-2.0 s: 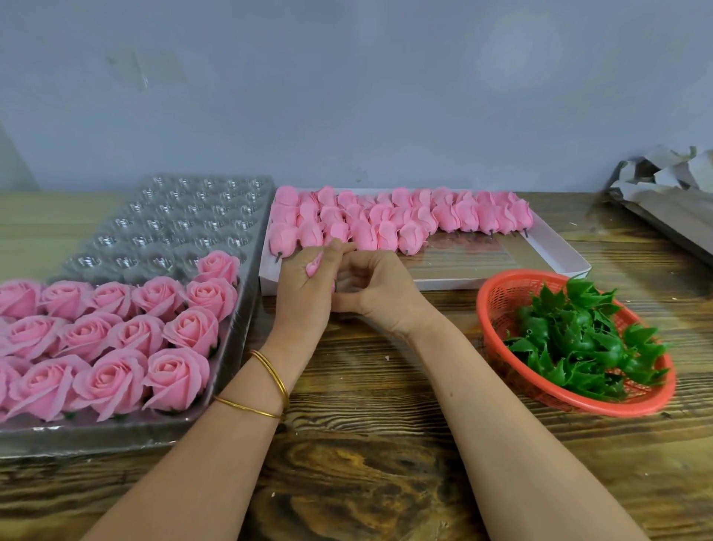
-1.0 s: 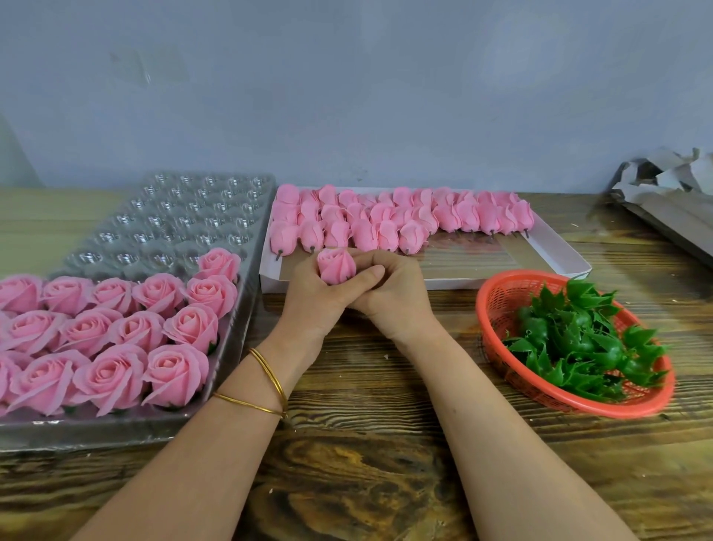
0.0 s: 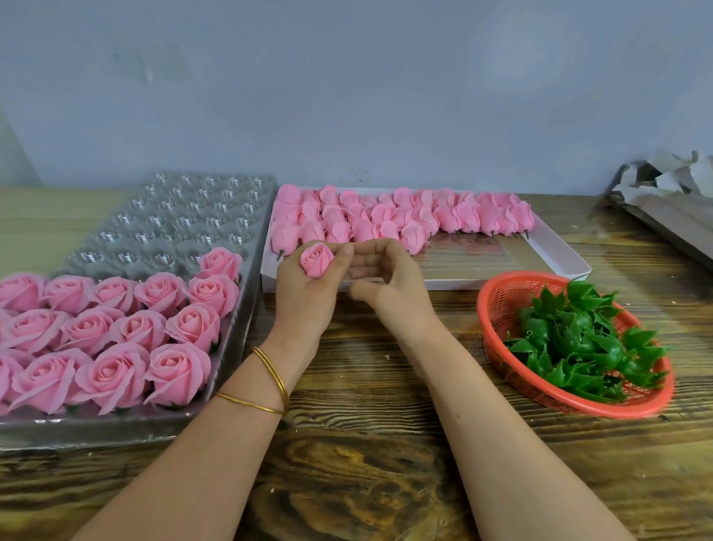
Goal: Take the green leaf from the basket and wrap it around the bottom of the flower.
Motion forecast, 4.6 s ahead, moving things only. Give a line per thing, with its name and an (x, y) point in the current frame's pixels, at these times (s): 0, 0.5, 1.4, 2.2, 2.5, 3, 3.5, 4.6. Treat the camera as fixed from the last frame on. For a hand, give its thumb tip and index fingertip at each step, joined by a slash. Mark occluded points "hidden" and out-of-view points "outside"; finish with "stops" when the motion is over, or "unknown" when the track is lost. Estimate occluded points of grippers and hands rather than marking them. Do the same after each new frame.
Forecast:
pink artificial rose: (316, 260) (337, 273) (346, 272) (350, 279) (349, 289) (360, 280) (347, 272) (340, 275)
left hand: (347, 247)/(346, 252) (377, 269)/(357, 284) (360, 265)/(370, 273) (377, 285)/(385, 283) (366, 290)/(383, 281) (366, 274)/(372, 291) (351, 272)/(363, 288) (356, 272)/(366, 280)
right hand: (345, 289)/(354, 254) (359, 252)/(362, 248) (322, 270)/(320, 254) (357, 241)/(352, 254) (345, 261)/(347, 278) (333, 267)/(339, 278) (319, 270)/(332, 265) (340, 245)/(344, 270)

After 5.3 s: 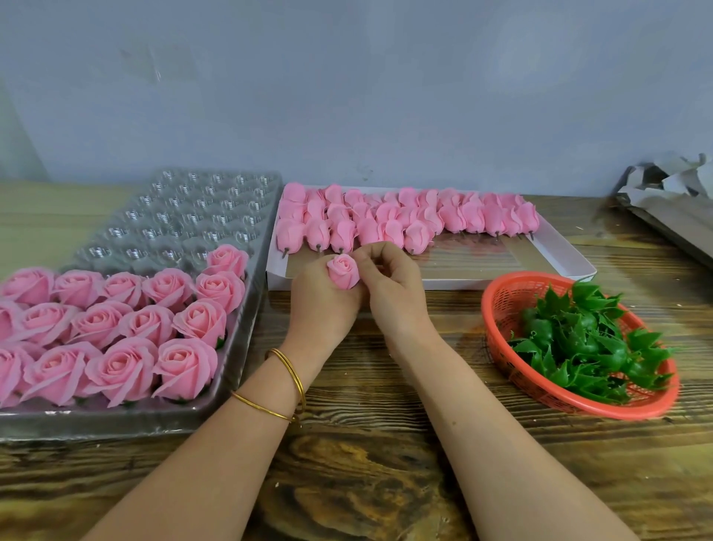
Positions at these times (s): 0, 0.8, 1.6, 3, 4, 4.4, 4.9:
pink artificial rose: (343, 271) (349, 280) (345, 267) (356, 276) (347, 266) (352, 283) (360, 279)
left hand: (363, 271)/(365, 276) (390, 292)/(394, 278) (379, 285)/(385, 279) (367, 286)/(366, 286) (366, 275)/(368, 282) (365, 279)/(375, 294) (361, 297)/(359, 276)
right hand: (357, 256)/(350, 260) (347, 267)/(339, 257) (334, 271)/(324, 255) (332, 272)/(339, 267) (332, 270)/(329, 244) (353, 245)/(346, 273) (333, 262)/(322, 274)

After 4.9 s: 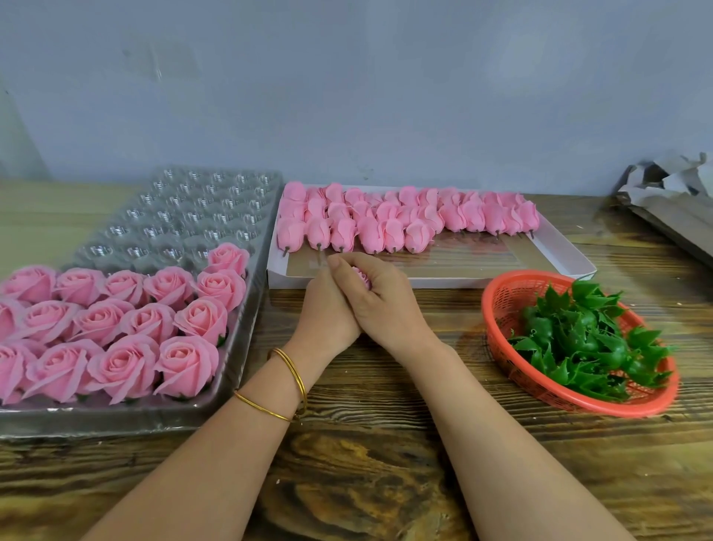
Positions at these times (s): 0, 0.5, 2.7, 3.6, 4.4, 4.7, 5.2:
pink artificial rose: (361, 278) (358, 278) (358, 270) (364, 279) (346, 268) stops
left hand: (361, 296)/(359, 274) (372, 271)/(378, 288) (384, 306)/(383, 269) (386, 330)/(384, 311) (383, 285)/(387, 281) (378, 260)/(384, 252) (377, 258)/(381, 251)
right hand: (334, 260)/(322, 272) (326, 272)/(328, 259) (334, 267)/(328, 257) (329, 287)/(327, 283) (347, 272)/(331, 252) (362, 265)/(345, 247) (349, 281)/(341, 249)

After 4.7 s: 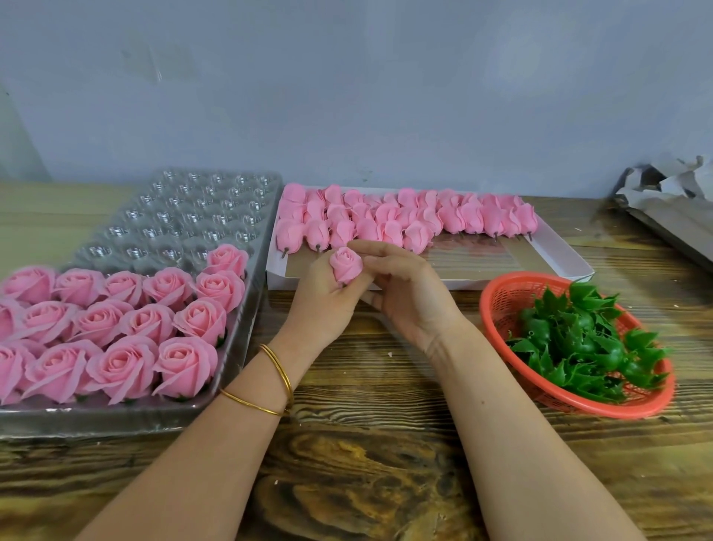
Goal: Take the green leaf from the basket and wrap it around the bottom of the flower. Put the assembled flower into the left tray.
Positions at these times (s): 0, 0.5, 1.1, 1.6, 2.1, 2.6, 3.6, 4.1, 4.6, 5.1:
pink artificial rose: (346, 265) (346, 265) (321, 251) (329, 251) (334, 252) (335, 251) (334, 268) (336, 271) (330, 263) (279, 189)
left hand: (377, 262)/(383, 254) (376, 260)/(380, 252) (348, 238)/(357, 240) (361, 243)/(361, 242) (363, 251)/(359, 235) (371, 252)/(345, 220) (352, 256)/(355, 251) (349, 259)/(353, 251) (339, 254)/(344, 259) (290, 173)/(294, 184)
right hand: (361, 266)/(344, 249) (348, 282)/(340, 251) (341, 280)/(345, 250) (342, 280)/(324, 256) (340, 280)/(329, 262) (338, 285)/(327, 264) (347, 293)/(328, 270) (343, 285)/(348, 261) (337, 284)/(349, 256) (336, 275)/(356, 248)

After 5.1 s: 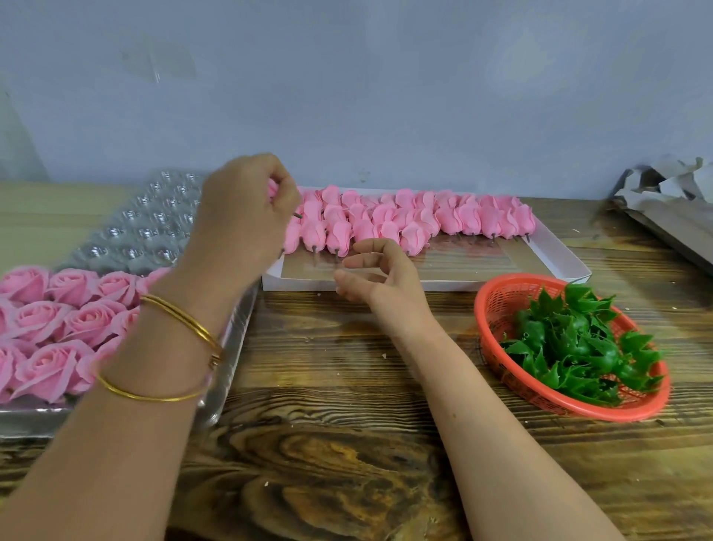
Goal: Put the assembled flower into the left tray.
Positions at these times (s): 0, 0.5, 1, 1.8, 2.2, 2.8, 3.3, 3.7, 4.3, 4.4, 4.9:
pink artificial rose: (272, 190) (195, 216) (195, 255) (196, 257) (199, 257) (200, 256) (199, 258) hidden hidden hidden hidden
left hand: (283, 173)/(288, 185) (200, 222)/(185, 238) (192, 260)/(187, 263) (186, 262)/(183, 264) (190, 262)/(183, 262) (205, 271)/(202, 257) (195, 269)/(195, 256) (191, 268)/(187, 264) (200, 276)/(199, 277) (201, 272)/(203, 272) (207, 271)/(211, 253)
right hand: (330, 276)/(350, 249) (338, 274)/(352, 251) (340, 274)/(347, 255) (338, 277)/(341, 262) (336, 279)/(339, 267) (330, 282)/(334, 274) stops

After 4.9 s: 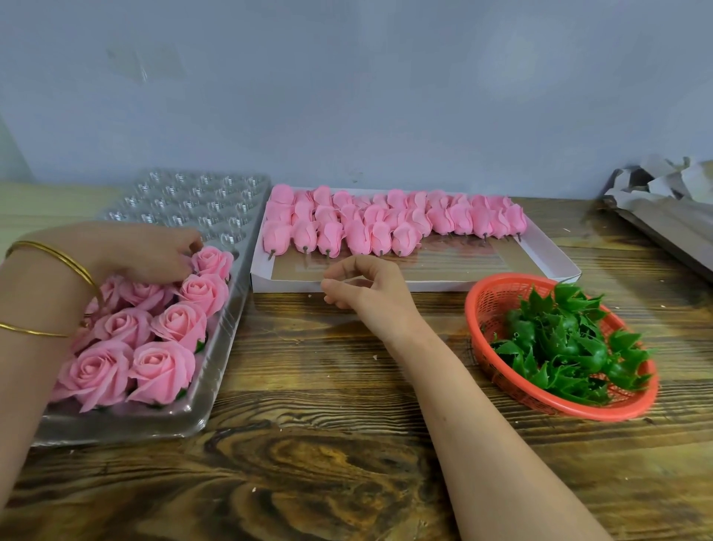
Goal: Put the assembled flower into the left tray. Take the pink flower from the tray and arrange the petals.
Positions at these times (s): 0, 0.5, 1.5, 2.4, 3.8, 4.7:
pink artificial rose: (403, 240) (403, 240) (403, 240) (401, 239) (377, 215) (337, 245)
left hand: (195, 274)/(200, 255) (317, 142)/(326, 142) (332, 251)/(338, 236) (328, 254)/(331, 243) (330, 242)/(333, 241) (377, 256)/(373, 251)
right hand: (321, 284)/(323, 278) (329, 280)/(329, 274) (386, 256)/(386, 242) (395, 243)/(399, 243) (372, 225)/(375, 234) (345, 267)/(343, 269)

